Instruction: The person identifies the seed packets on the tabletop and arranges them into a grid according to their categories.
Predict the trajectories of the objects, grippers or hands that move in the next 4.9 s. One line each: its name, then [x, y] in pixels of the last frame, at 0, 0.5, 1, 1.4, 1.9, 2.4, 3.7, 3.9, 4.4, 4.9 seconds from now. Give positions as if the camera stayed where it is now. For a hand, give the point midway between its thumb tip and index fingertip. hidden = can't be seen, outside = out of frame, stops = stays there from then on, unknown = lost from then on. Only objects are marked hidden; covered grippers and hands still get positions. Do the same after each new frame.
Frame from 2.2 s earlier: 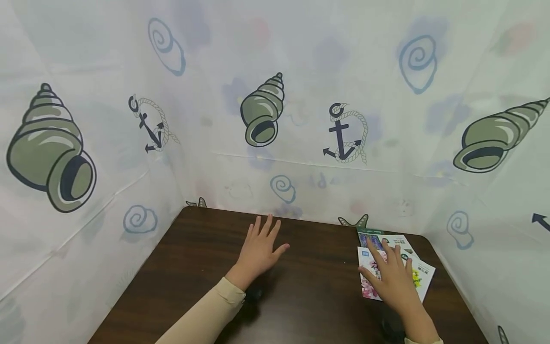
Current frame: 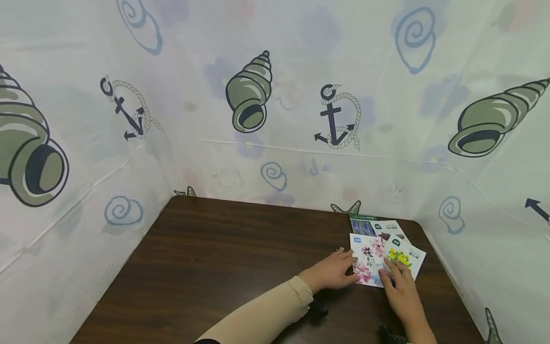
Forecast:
pink blossom seed packet: [369, 260] [368, 261] [362, 263] [359, 266] [351, 265] [342, 262] [329, 259] [327, 258] [315, 252] [306, 244]
left hand: [350, 268] [357, 278] [354, 276] [346, 280] [344, 273] [340, 270] [326, 268] [324, 266] [313, 260] [305, 252]

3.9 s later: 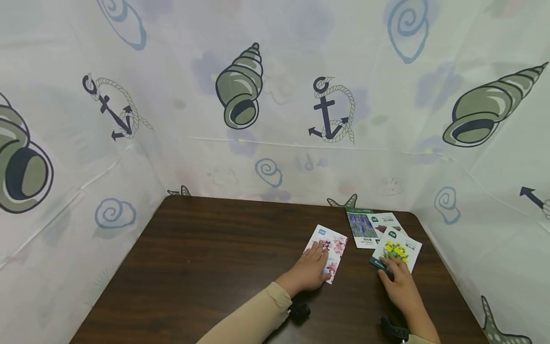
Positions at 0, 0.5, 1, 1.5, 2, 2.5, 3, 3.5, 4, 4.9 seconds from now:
pink blossom seed packet: [324, 253] [312, 248] [303, 241] [289, 234] [280, 230] [262, 223] [257, 222] [250, 221] stops
yellow flower seed packet: [396, 252] [396, 252] [396, 252] [396, 252] [396, 252] [396, 252] [396, 252] [394, 251] [393, 252] [381, 250]
left hand: [322, 261] [311, 256] [302, 248] [289, 240] [280, 235] [263, 228] [259, 227] [251, 226] stops

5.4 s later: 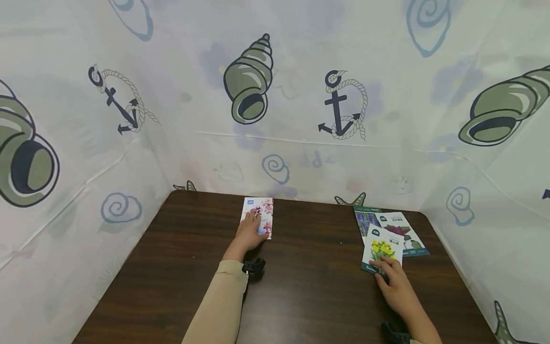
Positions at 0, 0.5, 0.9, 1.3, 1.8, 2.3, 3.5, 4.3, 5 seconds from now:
yellow flower seed packet: [382, 250] [373, 252] [367, 252] [364, 251] [360, 252] [353, 252] [340, 238] [324, 230] [318, 229]
right hand: [365, 268] [357, 268] [351, 269] [347, 270] [344, 270] [337, 271] [325, 255] [309, 245] [307, 245]

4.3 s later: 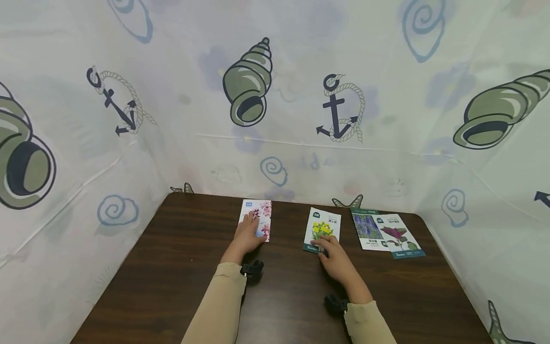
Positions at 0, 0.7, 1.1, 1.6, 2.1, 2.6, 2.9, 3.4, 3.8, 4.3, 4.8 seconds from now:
yellow flower seed packet: [322, 231] [317, 230] [314, 230] [311, 228] [307, 225] stops
right hand: [307, 247] [305, 246] [305, 247] [304, 245] [298, 248] [297, 248] [297, 247] [296, 247] [296, 247] [303, 242] [322, 234]

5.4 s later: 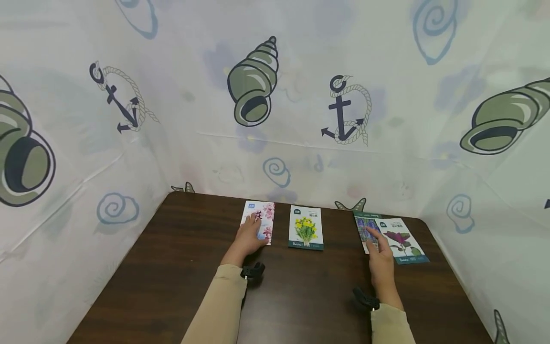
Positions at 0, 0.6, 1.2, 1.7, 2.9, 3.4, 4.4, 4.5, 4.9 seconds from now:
lavender seed packet: [370, 231] [370, 231] [369, 232] [367, 233] [368, 237] [363, 240] [358, 243] [358, 243] [358, 247]
right hand: [360, 233] [366, 235] [364, 236] [359, 239] [360, 243] [358, 243] [348, 247] [348, 248] [346, 252]

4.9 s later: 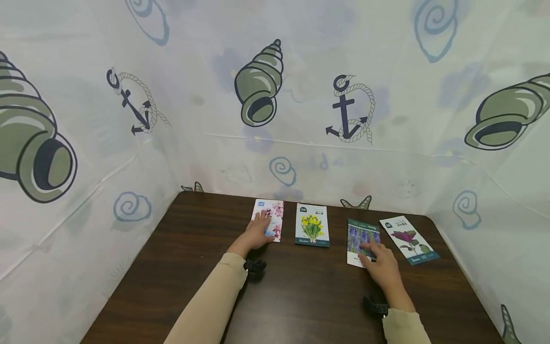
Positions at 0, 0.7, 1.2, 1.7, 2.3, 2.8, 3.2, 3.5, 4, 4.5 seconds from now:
lavender seed packet: [363, 244] [360, 255] [356, 263] [354, 269] [346, 276] [332, 282] [327, 286] [324, 288] [312, 290] [303, 289]
right hand: [352, 249] [347, 261] [343, 270] [341, 277] [332, 284] [318, 290] [314, 294] [310, 297] [300, 300] [292, 301]

